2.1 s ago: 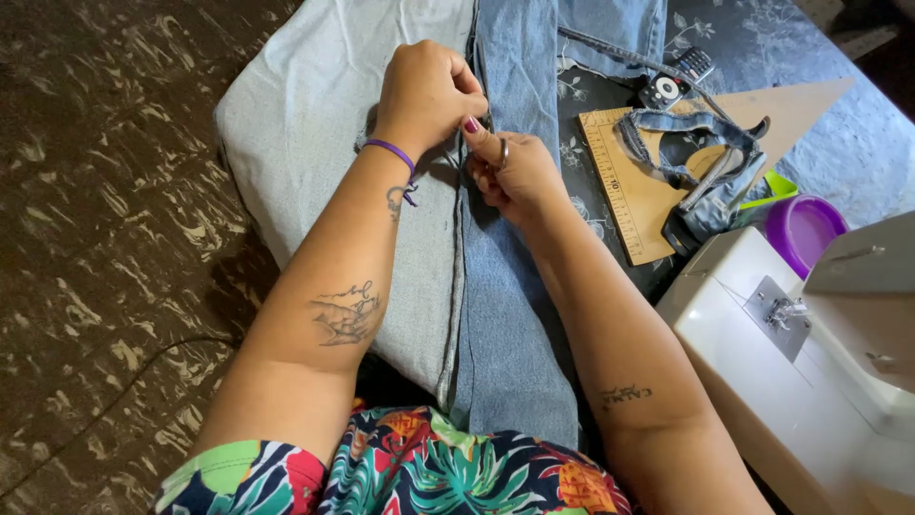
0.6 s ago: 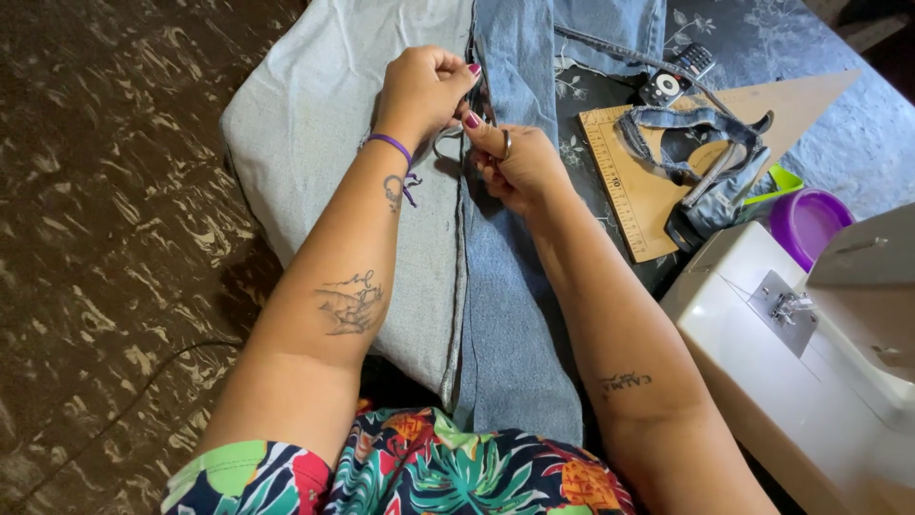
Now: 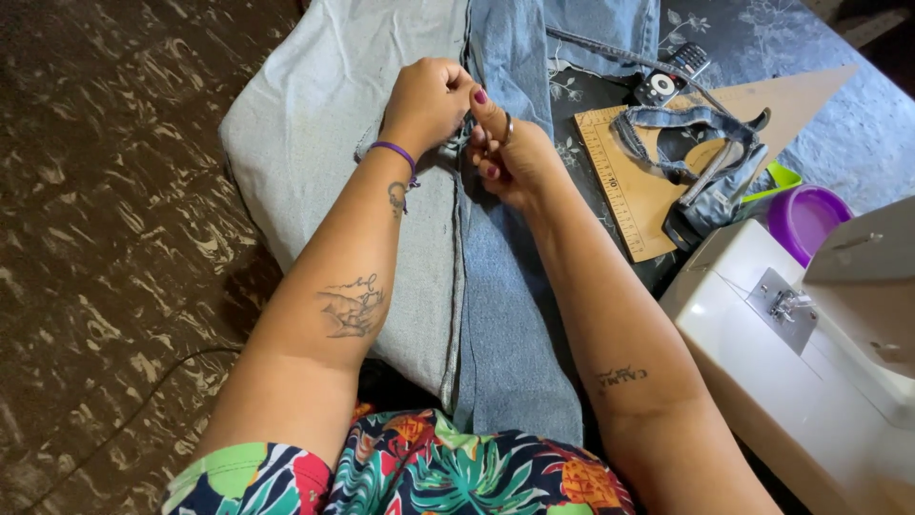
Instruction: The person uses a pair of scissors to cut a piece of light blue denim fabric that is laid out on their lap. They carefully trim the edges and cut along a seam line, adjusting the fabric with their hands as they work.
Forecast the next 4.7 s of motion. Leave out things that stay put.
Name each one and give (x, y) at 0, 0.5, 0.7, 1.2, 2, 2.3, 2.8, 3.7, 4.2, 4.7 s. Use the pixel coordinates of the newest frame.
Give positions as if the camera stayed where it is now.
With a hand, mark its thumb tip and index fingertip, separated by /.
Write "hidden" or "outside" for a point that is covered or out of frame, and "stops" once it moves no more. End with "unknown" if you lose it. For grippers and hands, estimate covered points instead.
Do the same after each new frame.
metal scissors: (478, 109) (476, 103) (476, 104) (499, 115) (543, 222) (455, 337) (550, 51) outside (559, 323) (551, 198)
large light blue denim piece: (436, 215) (436, 213) (436, 213) (435, 213) (421, 206) (396, 208) (409, 216) (370, 164) (583, 183) (581, 164)
thin denim strip: (449, 149) (448, 146) (448, 146) (451, 160) (445, 167) (410, 203) (407, 223) (393, 186) (404, 124) (415, 62)
left hand: (467, 90)/(472, 107) (465, 92)/(468, 110) (461, 92)/(468, 108) (474, 99)/(478, 110) (305, 175)/(219, 159) (278, 150)/(267, 131) (260, 271)/(272, 270) (143, 208)/(67, 74) outside (518, 370)/(511, 262)
right hand: (476, 89)/(481, 141) (469, 102)/(486, 143) (466, 108)/(487, 147) (479, 118)/(488, 163) (545, 288)/(562, 272) (465, 401)/(471, 388) (529, 119)/(565, 88) outside (570, 396)/(607, 378) (514, 252)/(543, 221)

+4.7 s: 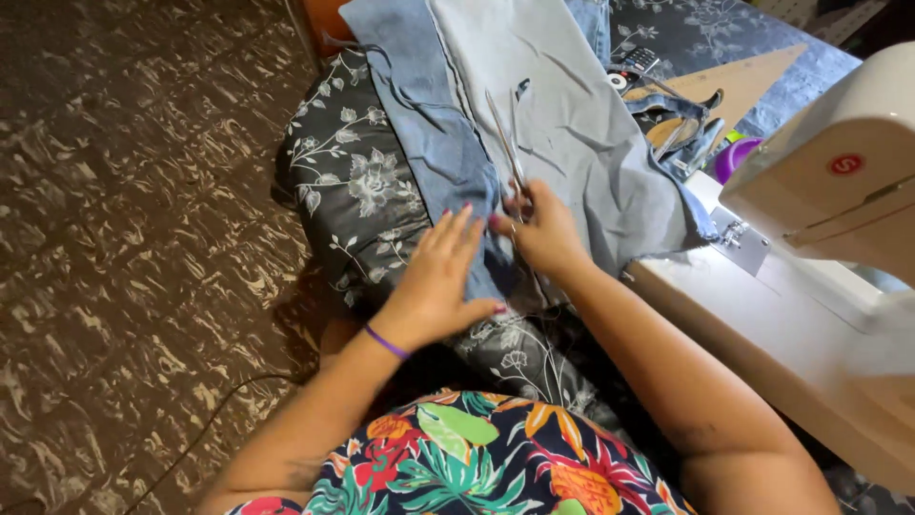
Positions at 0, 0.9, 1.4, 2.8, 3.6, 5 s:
metal scissors: (515, 175) (528, 275) (536, 261) (562, 355) (547, 334) (541, 319)
large light blue denim piece: (522, 136) (531, 167) (537, 165) (539, 201) stops
left hand: (499, 310)/(482, 221) (485, 321)/(498, 264) (499, 196)/(478, 150) (532, 304)/(529, 307) (532, 310)/(528, 314) (526, 306)/(521, 312)
right hand: (490, 220)/(513, 196) (506, 301)/(527, 291) (513, 297)/(540, 291) (558, 407)/(570, 432) (534, 370)/(552, 401) (526, 342)/(541, 374)

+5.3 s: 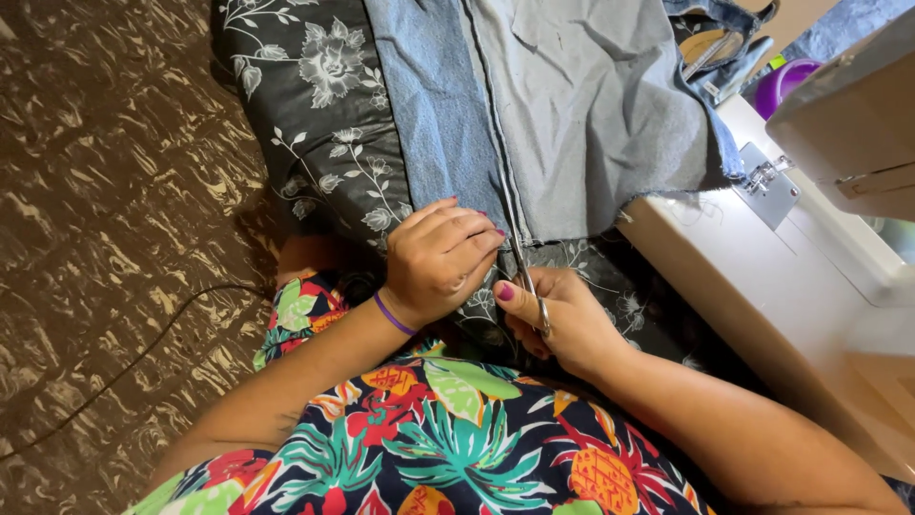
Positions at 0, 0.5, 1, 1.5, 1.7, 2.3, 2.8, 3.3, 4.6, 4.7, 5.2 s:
metal scissors: (518, 255) (517, 256) (516, 233) (511, 235) (510, 235) (508, 215) (505, 216) (502, 216) (499, 195) (498, 195) (494, 180)
large light blue denim piece: (532, 107) (532, 107) (538, 105) (544, 108) (543, 108) (540, 104) (542, 95) (549, 94) (551, 93) (551, 92) (545, 85)
left hand: (504, 235)/(496, 243) (504, 234)/(496, 243) (506, 239)/(498, 244) (509, 247)/(498, 240) (511, 241)/(499, 242) (506, 238)/(495, 243) (500, 230)/(491, 242) (507, 231)/(490, 242) (496, 217)/(494, 241) (495, 215)/(495, 242) (496, 228)/(489, 240)
right hand: (496, 287)/(512, 324) (493, 294)/(512, 323) (496, 262)/(511, 302) (489, 268)/(507, 303) (487, 274)/(505, 304) (491, 239)/(503, 280) (481, 243)/(497, 283) (478, 247)/(495, 278) (474, 224)/(489, 258) (473, 224)/(487, 258) (474, 194)/(479, 235)

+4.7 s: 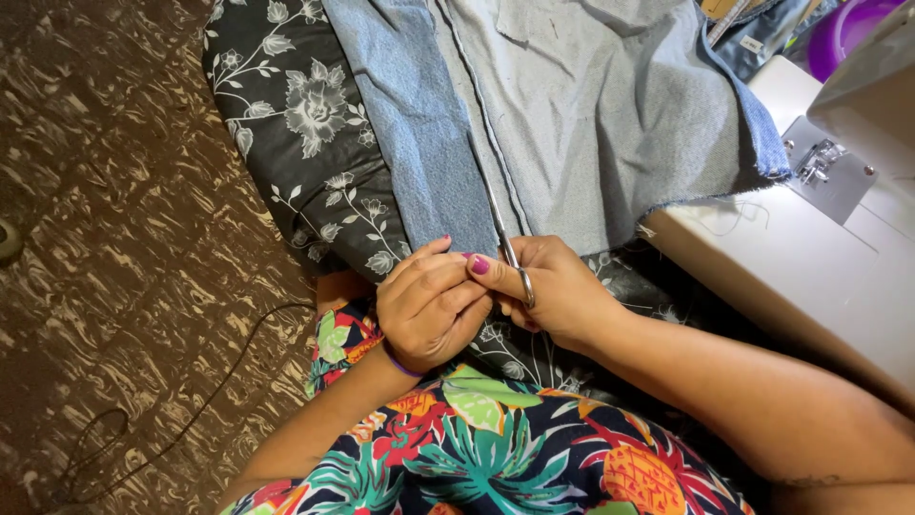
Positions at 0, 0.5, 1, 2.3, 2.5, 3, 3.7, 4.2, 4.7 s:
metal scissors: (497, 223) (490, 209) (483, 205) (478, 185) (478, 185) (481, 193) (478, 180) (469, 165) (473, 170)
large light blue denim piece: (526, 117) (517, 112) (512, 112) (509, 104) stops
left hand: (483, 262)/(487, 289) (485, 276)/(480, 289) (485, 277)/(482, 285) (485, 283)/(482, 294) stops
right hand: (473, 259)/(495, 290) (468, 229)/(483, 267) (456, 230)/(480, 268) (451, 201)/(480, 243) (449, 204)/(480, 243) (442, 219)/(474, 248) (456, 192)/(486, 238) (440, 183)/(471, 230) (436, 196)/(473, 229)

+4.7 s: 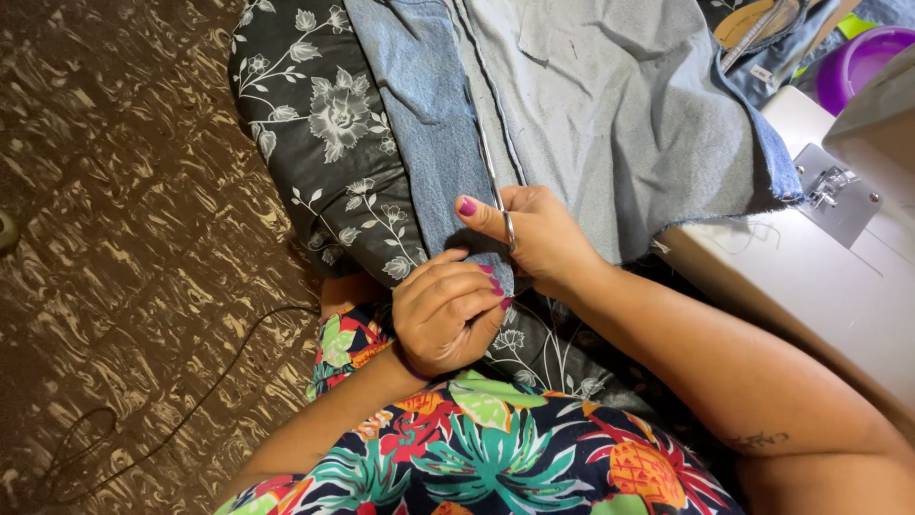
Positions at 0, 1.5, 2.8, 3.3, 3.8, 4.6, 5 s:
metal scissors: (493, 179) (541, 144) (494, 202) (520, 150) (534, 144) (562, 134) (541, 179)
large light blue denim piece: (540, 114) (559, 112) (558, 105) (534, 121) (518, 121) (554, 108) (560, 108)
thin denim strip: hidden outside (239, 74) stops
left hand: (506, 289)/(502, 297) (451, 152)/(457, 144) (466, 136)/(492, 115) (334, 135)/(353, 147) (334, 186)/(357, 159) (478, 143)/(478, 113) (484, 112)/(483, 103)
right hand: (457, 202)/(490, 235) (499, 210)/(531, 205) (512, 269)/(531, 243) (516, 226)/(540, 210) (540, 217)/(554, 200) (533, 201)/(567, 194) (532, 247)/(563, 226)

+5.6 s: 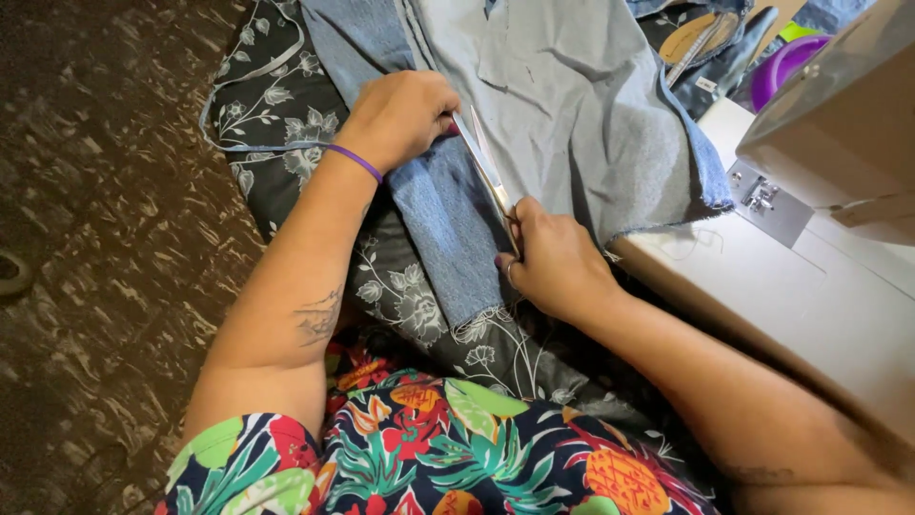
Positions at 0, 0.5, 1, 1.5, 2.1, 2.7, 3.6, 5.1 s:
metal scissors: (499, 196) (499, 196) (430, 256) (433, 245) (430, 246) (429, 250) (428, 252) (436, 245)
left hand: (449, 121)/(430, 121) (446, 116)/(443, 124) (443, 120)/(450, 113) (409, 72)/(418, 72) (421, 64)/(422, 69) (425, 55)/(417, 29) (382, 18)/outside (423, 27)/(412, 6)
right hand: (504, 261)/(523, 235) (501, 267)/(525, 242) (441, 282)/(456, 257) (441, 295)/(462, 248) (440, 295)/(447, 232) (440, 300)/(450, 240) (443, 299)/(454, 247) (447, 294)/(467, 244)

